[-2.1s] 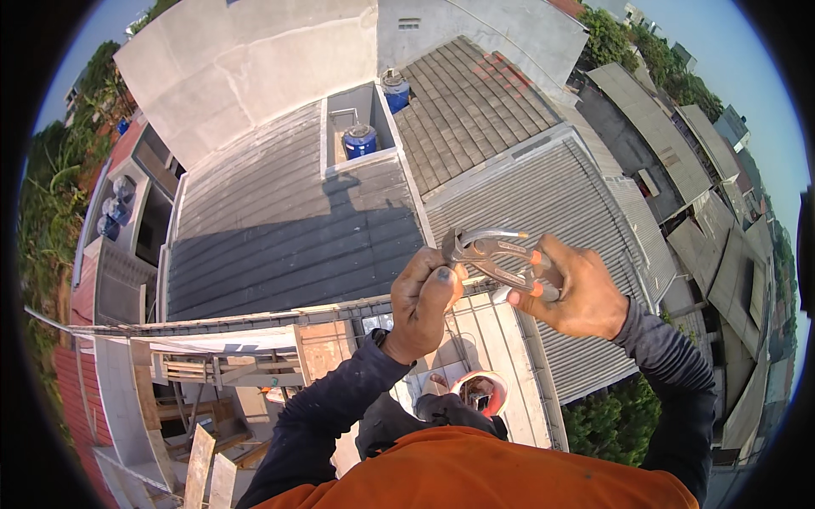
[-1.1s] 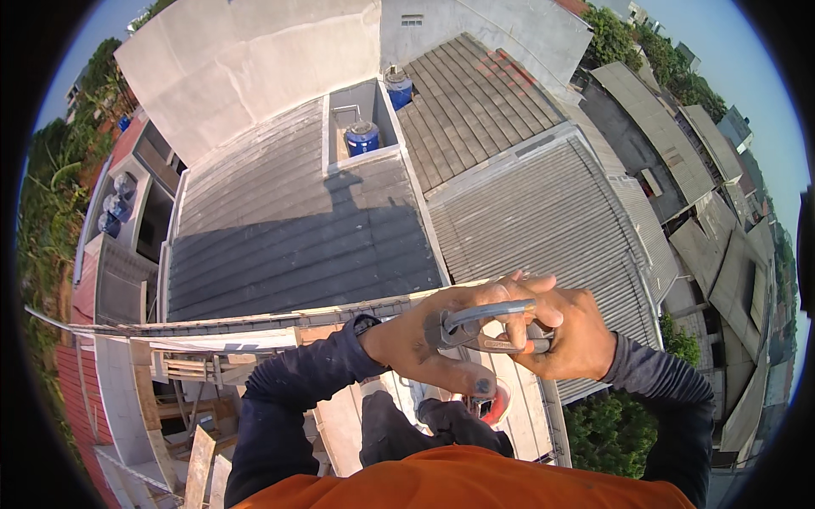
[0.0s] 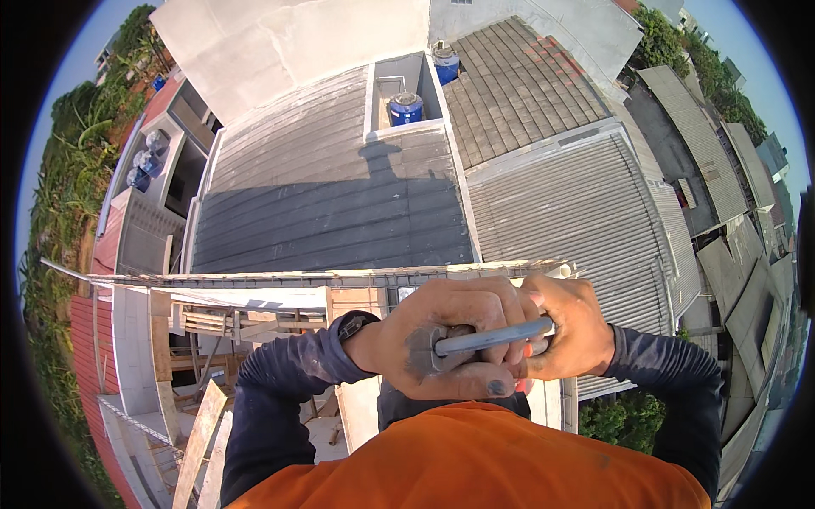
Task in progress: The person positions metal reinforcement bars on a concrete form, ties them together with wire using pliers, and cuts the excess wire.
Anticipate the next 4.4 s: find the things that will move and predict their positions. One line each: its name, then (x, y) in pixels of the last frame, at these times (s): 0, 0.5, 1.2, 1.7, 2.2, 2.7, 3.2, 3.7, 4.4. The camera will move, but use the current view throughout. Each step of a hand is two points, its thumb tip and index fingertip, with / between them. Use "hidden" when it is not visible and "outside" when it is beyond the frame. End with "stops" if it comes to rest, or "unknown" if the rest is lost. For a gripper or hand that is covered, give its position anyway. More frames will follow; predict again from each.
metal pincer pliers with orange grips: (451, 349) (436, 358) (406, 335) (442, 264) (596, 236) (620, 387) (506, 390) (495, 380) hidden
hooked steel rebar: (453, 345) (458, 355) (428, 337) (411, 341) (544, 298) (458, 277) (430, 301) (388, 326) (396, 343)
left hand: (498, 392)/(479, 370) (490, 384)/(466, 369) (438, 358)/(434, 353) (384, 293)/(413, 282) (557, 235)/(545, 220) (448, 248)/(450, 247) (424, 291)/(421, 293) (351, 287)/(349, 289) (321, 316)/(322, 317)
right hand: (496, 372)/(525, 316) (443, 387)/(474, 343) (383, 375)/(399, 322) (495, 283)/(496, 231) (608, 266)/(609, 236) (627, 382)/(625, 359) (514, 396)/(510, 393) (501, 381)/(507, 380) (474, 344)/(480, 330)

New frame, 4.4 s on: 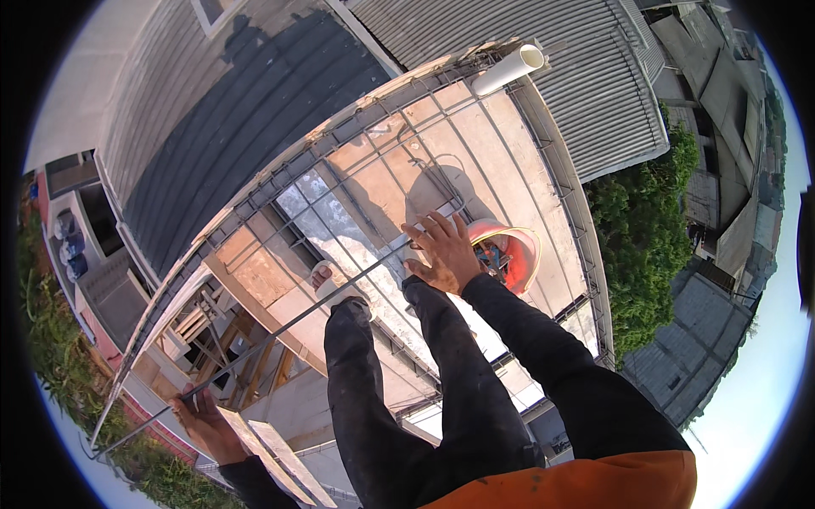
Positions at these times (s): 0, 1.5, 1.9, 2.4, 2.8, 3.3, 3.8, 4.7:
hooked steel rebar: (290, 324) (378, 198) (377, 212) (370, 218) (363, 222) (365, 216) (377, 207) (367, 211)
hooked steel rebar: hidden hidden hidden (449, 181) (455, 195) (459, 204) stops
hooked steel rebar: hidden hidden hidden (455, 180) (461, 196) (464, 203) stops
left hand: (173, 402)/(180, 389) (285, 263)/(291, 257) (296, 266)/(303, 264) (290, 274)/(298, 269) stops
right hand: (409, 260)/(408, 228) (477, 146)/(477, 144) (476, 155)/(477, 151) (458, 156)/(466, 150) (448, 193)/(460, 183) (447, 192)/(453, 184) (455, 186)/(466, 181) (533, 256)/(539, 251)

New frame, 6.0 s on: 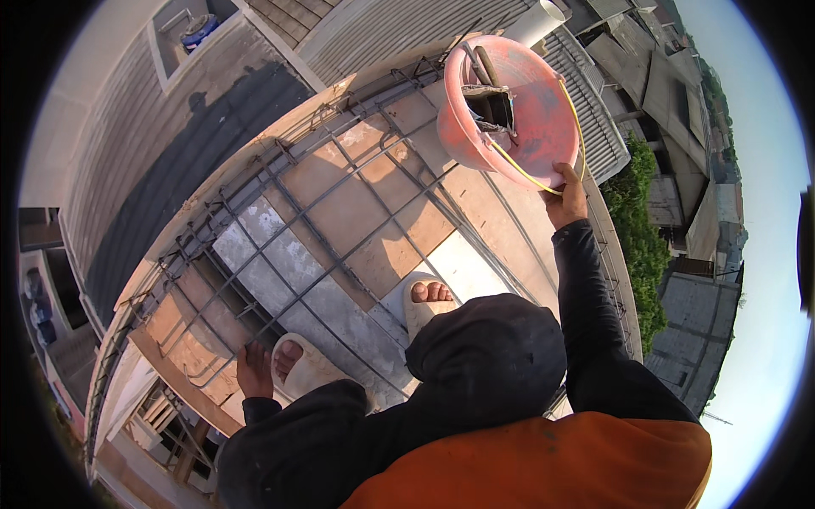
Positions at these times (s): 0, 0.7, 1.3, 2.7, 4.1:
pink bucket with yellow handle: (512, 112) (469, 99) stops
hooked steel rebar: (478, 244) (491, 257) (524, 301) (502, 265) hidden
hooked steel rebar: (485, 241) (496, 253) (524, 307) (494, 270) hidden
left hand: (238, 349)/(247, 340) (236, 351)/(248, 347) (214, 346)/(226, 341) (255, 353)/(265, 355) unknown
right hand: (557, 163)/(550, 161) (484, 261)/(490, 251) (484, 270)/(489, 262) (542, 313)/(542, 308) unknown

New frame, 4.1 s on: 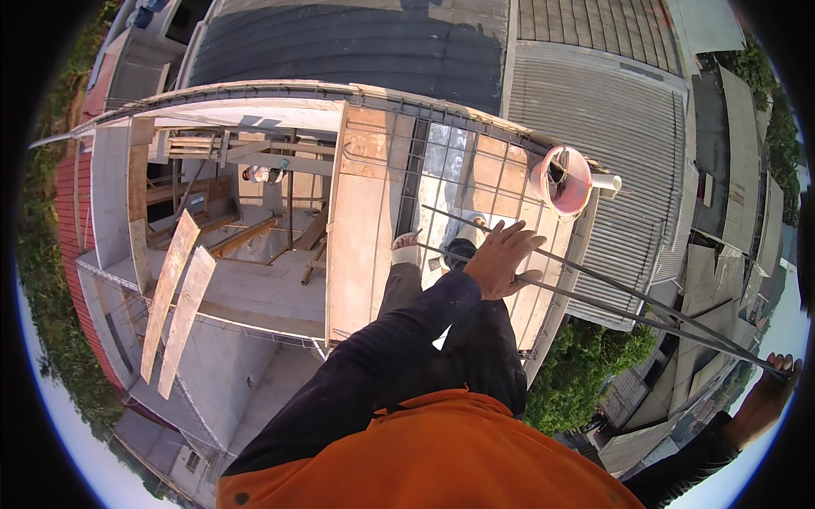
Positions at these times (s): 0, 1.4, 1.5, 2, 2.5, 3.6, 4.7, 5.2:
hooked steel rebar: hidden (474, 230) (471, 229) (466, 231) (463, 225) (456, 223) (430, 206) (433, 205)
hooked steel rebar: hidden (474, 232) (472, 231) (466, 232) (462, 228) (447, 229) (419, 200) (384, 206)
left hand: (537, 279)/(540, 238) (383, 219)/(381, 217) (381, 219)/(380, 217) (378, 221)/(377, 218) (385, 214)/(383, 212) (386, 212)/(379, 211) (359, 207)/(350, 207) (348, 215)/(337, 216)

